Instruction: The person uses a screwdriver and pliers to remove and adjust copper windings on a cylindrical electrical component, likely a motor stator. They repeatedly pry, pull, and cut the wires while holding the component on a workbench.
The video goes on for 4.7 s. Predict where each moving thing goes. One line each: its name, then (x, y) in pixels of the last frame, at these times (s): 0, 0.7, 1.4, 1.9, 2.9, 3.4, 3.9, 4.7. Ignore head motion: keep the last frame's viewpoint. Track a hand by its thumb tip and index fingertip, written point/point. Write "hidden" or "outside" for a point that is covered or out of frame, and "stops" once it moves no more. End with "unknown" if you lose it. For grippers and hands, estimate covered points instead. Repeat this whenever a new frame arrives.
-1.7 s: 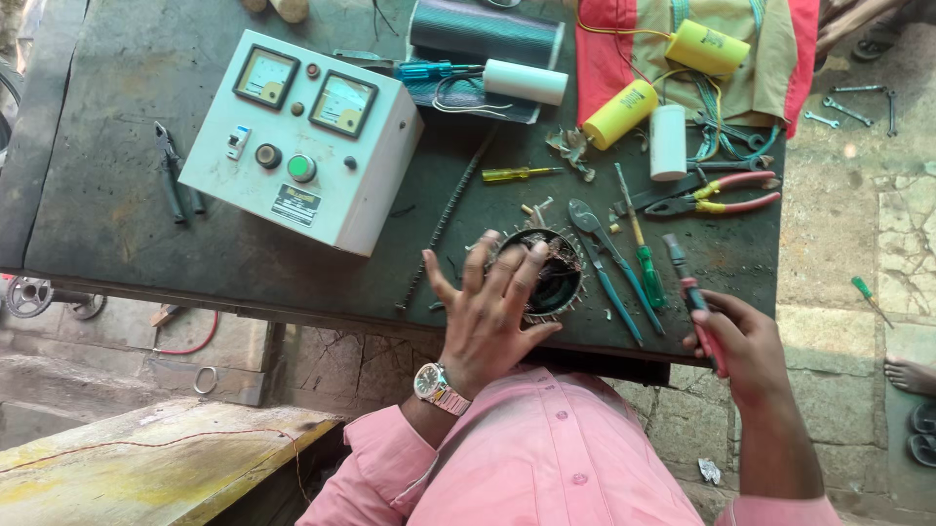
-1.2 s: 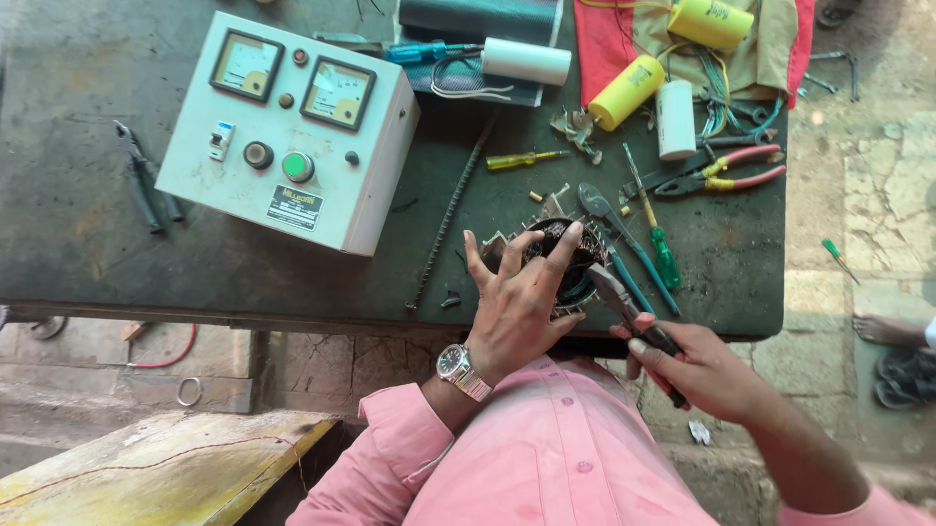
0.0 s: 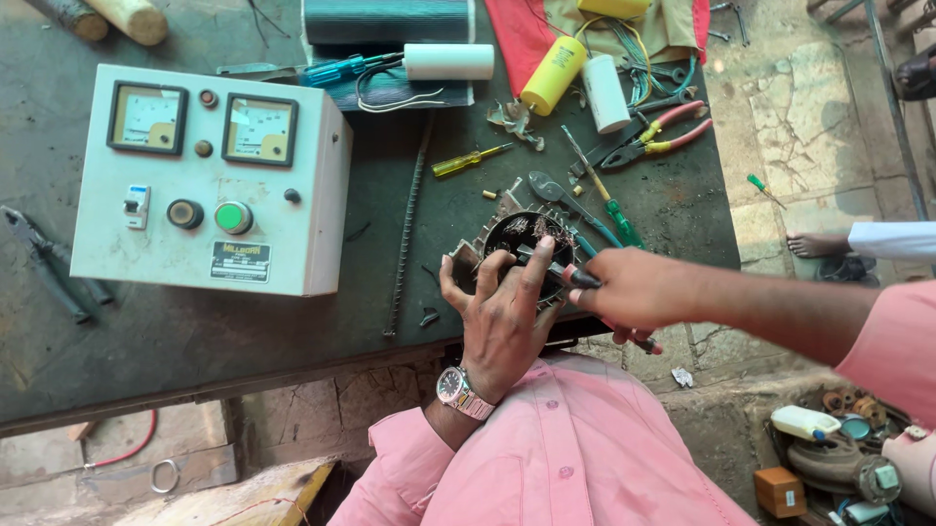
cylindrical motor stator with copper windings: (524, 254) (528, 258) (539, 264) (536, 266) (535, 259) (530, 256) (540, 254) (549, 254)
red and black handled pliers: (576, 281) (585, 296) (585, 301) (596, 296) (586, 292) (593, 301) (641, 292) (680, 248)
left hand: (561, 301)/(548, 240) (570, 303)/(546, 237) (574, 306)/(570, 260) (565, 316)/(562, 257) (561, 312)/(564, 266) (550, 311)/(536, 244) (557, 309)/(568, 222) (562, 311)/(572, 218)
right hand: (577, 297)/(599, 307) (583, 342)/(596, 343) (597, 324)/(608, 323) (599, 317)/(638, 322) (598, 341)/(616, 330) (591, 334)/(592, 339) (672, 324)/(618, 306) (668, 273)/(668, 248)

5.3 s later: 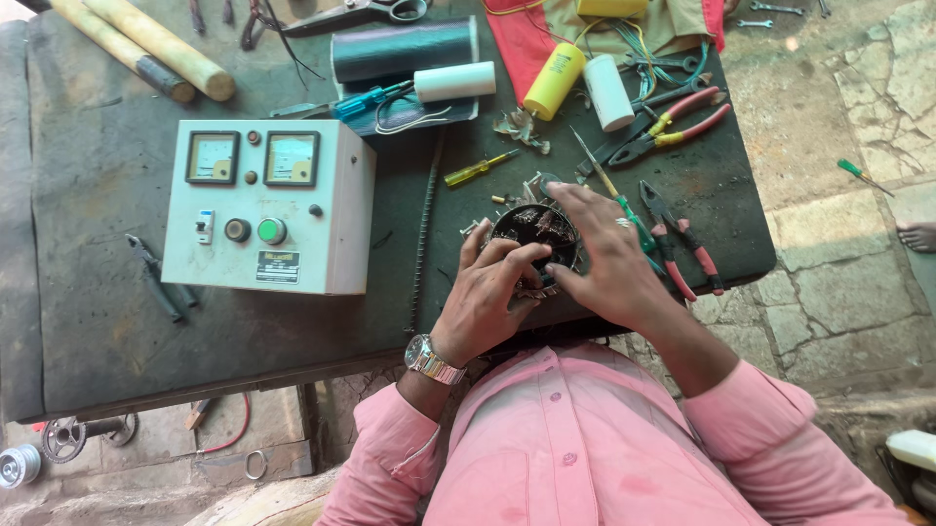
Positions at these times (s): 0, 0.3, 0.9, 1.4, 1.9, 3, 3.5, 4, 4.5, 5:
cylindrical motor stator with copper windings: (532, 245) (528, 247) (547, 268) (541, 259) (540, 258) (517, 261) (526, 256) (542, 257) (539, 258) (531, 259)
green handled screwdriver: (614, 193) (614, 193) (614, 193) (614, 193) (614, 207) (617, 263) (586, 267) (656, 271) (632, 272) (557, 244)
left hand: (536, 297)/(548, 245) (546, 302)/(540, 278) (549, 324)/(535, 294) (537, 313)/(537, 281) (550, 314)/(540, 277) (458, 260)/(452, 246) (497, 212)/(483, 183) (506, 205)/(510, 197) (505, 203)/(509, 197) (500, 213)/(503, 194)
right hand: (552, 270)/(556, 187) (545, 263)/(532, 206) (564, 250)/(566, 209) (628, 230)/(630, 195) (620, 235)/(629, 210) (638, 267)/(671, 228) (606, 276)/(628, 260) (724, 285)/(723, 283) (686, 297)/(681, 291) (565, 236)/(573, 234)

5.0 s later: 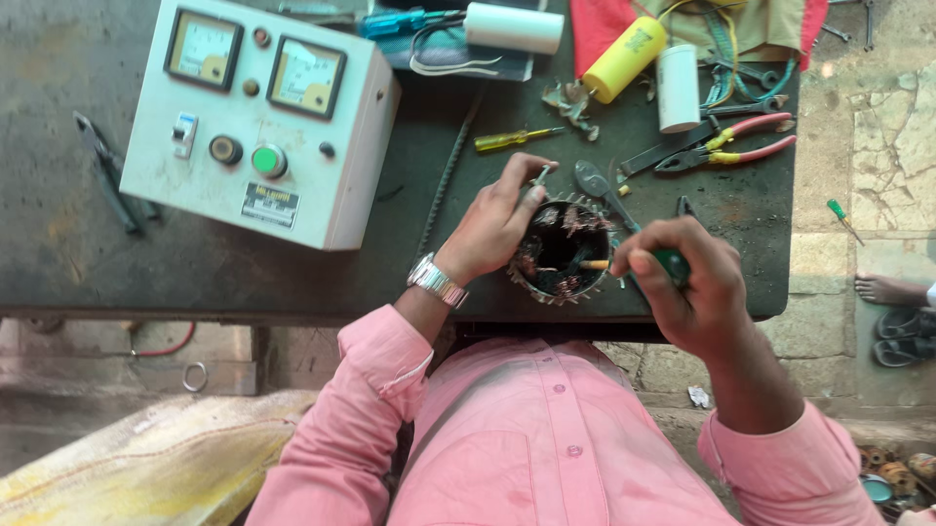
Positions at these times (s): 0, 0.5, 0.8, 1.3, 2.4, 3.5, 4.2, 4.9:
cylindrical motor stator with copper windings: (560, 250) (556, 259) (567, 260) (579, 273) (560, 256) stops
green handled screwdriver: (622, 264) (559, 209) (612, 261) (701, 210) (651, 187) stops
blue handled wire cutters: (614, 207) (614, 207) (614, 207) (614, 207) (703, 320) (611, 331) (595, 314) (582, 333)
left hand: (539, 190)/(545, 166) (538, 193)/(541, 165) (552, 195)/(553, 170) (558, 201)/(557, 175) (525, 155)/(520, 157) (632, 394)/(658, 399) (631, 367)/(661, 385) (575, 441)/(568, 420)
right hand: (632, 256)/(637, 252) (519, 200)/(537, 188) (621, 218)/(628, 201) (700, 250)/(705, 225) (700, 367)/(709, 331) (665, 334)/(661, 318) (642, 272)/(640, 270) (651, 365)/(640, 338)

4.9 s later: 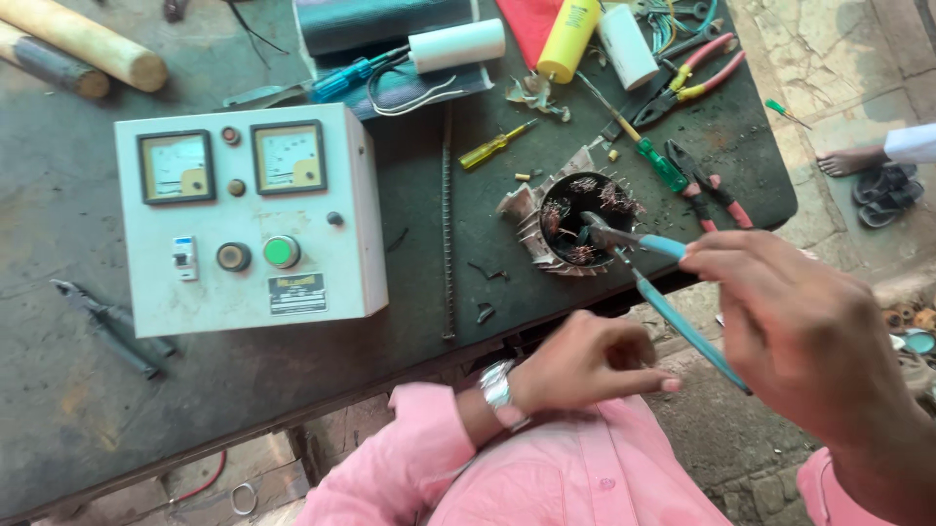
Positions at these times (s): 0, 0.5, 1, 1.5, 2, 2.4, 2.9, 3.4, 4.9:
blue handled wire cutters: (652, 270) (664, 292) (692, 294) (679, 293) (674, 285) (672, 275) (696, 308) (691, 263) (672, 281)
left hand: (664, 382)/(643, 369) (667, 331)/(669, 227) (684, 317)/(643, 214) (679, 300)/(662, 205) (679, 285)/(655, 208) (678, 261)/(666, 222) (659, 284)/(686, 219) (592, 163)/(595, 146) (595, 161)/(588, 145)
right hand: (721, 274)/(702, 255) (708, 273)/(712, 267) (698, 386)/(762, 263) (681, 361)/(753, 223) (723, 280)/(702, 216) (772, 234)/(732, 251) (797, 345)/(773, 356) (839, 231)/(772, 252) (715, 330)/(758, 322)

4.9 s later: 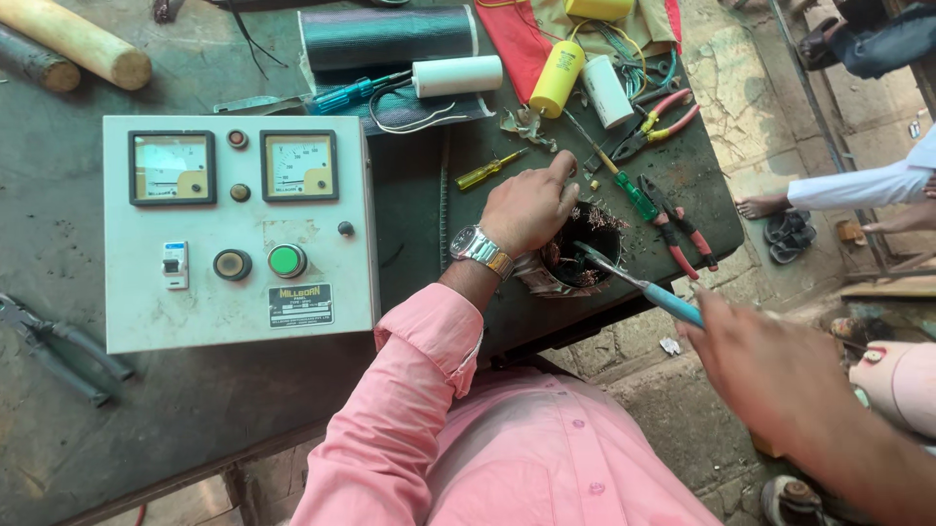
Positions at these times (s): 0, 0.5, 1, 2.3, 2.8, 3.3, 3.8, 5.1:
cylindrical motor stator with copper windings: (579, 248) (573, 241) (573, 242) (559, 240) (555, 250) (549, 246) (554, 239) (542, 255)
blue handled wire cutters: (651, 292) (641, 285) (624, 302) hidden (671, 212) (658, 262) (635, 268) (629, 230)
left hand: (574, 188)/(566, 173) (571, 176)/(560, 166) (572, 179)/(559, 170) (543, 181)/(541, 179) (553, 182)/(540, 171) (552, 180)/(540, 176) (551, 173)/(534, 170) (545, 176)/(532, 175)
right hand: (689, 335)/(722, 327) (676, 326)/(684, 327) (662, 361)/(647, 341) (484, 333)/(475, 319) (744, 129)/(722, 154) (703, 277)/(693, 260) (664, 314)/(658, 291) (633, 261)/(623, 245)

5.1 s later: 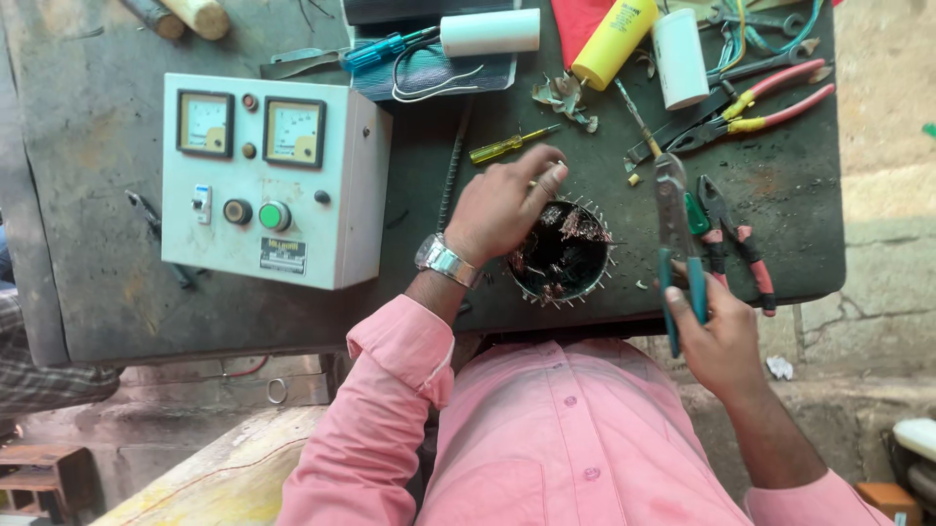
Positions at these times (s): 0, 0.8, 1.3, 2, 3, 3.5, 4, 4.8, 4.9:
cylindrical motor stator with copper windings: (560, 251) (610, 279) (610, 279) (618, 261) (559, 252) (557, 249) (574, 236) (601, 213) (600, 208)
blue handled wire cutters: (679, 251) (827, 245) (883, 233) (750, 210) (692, 224) stops
left hand: (560, 169)/(559, 161) (781, 335)/(764, 306) (816, 313)/(788, 286) (638, 322)/(588, 247) (579, 324)/(591, 257) (576, 329)/(589, 289) (596, 302)/(604, 270) (594, 285)/(608, 256) (595, 284)/(608, 256)
right hand: (672, 289)/(673, 264) (762, 349)/(757, 292) (867, 341)/(831, 315) (767, 278)/(766, 231) (576, 290)/(569, 187) (571, 283)/(545, 203) (589, 271)/(553, 206) (618, 225)/(609, 139) (619, 231)/(604, 129)

